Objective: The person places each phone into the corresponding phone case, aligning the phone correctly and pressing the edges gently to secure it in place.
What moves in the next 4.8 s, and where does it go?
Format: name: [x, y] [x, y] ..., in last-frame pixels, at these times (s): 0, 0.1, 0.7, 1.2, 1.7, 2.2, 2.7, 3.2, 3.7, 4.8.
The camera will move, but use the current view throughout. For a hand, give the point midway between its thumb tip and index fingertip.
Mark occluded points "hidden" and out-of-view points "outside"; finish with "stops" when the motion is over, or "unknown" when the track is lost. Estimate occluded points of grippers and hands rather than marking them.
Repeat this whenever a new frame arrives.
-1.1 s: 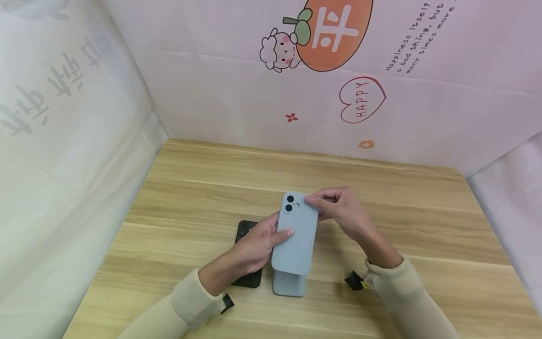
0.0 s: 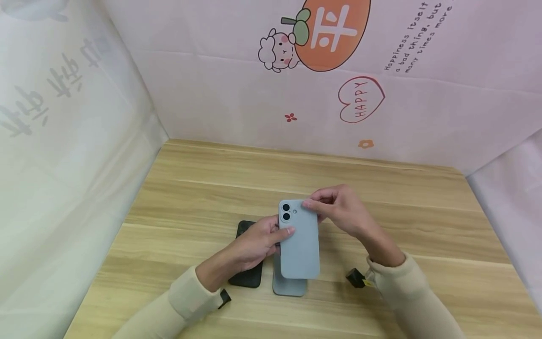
phone in light blue case: [299, 239] [299, 237] [284, 211] [286, 224] [292, 232] [291, 226] [291, 229] [290, 226] [291, 226] [284, 216]
left hand: [301, 223] [301, 221] [280, 199] [285, 207] [288, 211] [285, 207] [286, 214] [283, 209] [284, 210] [275, 200]
right hand: [309, 206] [308, 204] [303, 215] [307, 225] [312, 226] [316, 224] [318, 223] [321, 218] [322, 218] [315, 221]

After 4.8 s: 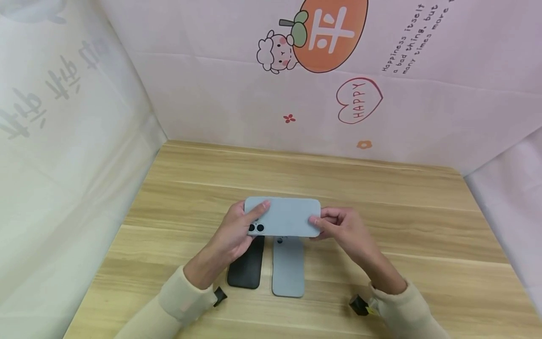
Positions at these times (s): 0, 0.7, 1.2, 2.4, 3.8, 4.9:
phone in light blue case: [283, 217] [280, 216] [282, 217] [292, 241] [280, 195] [276, 201]
left hand: [274, 201] [272, 200] [273, 201] [292, 223] [280, 192] [274, 196]
right hand: [314, 221] [310, 228] [311, 230] [302, 232] [296, 197] [290, 204]

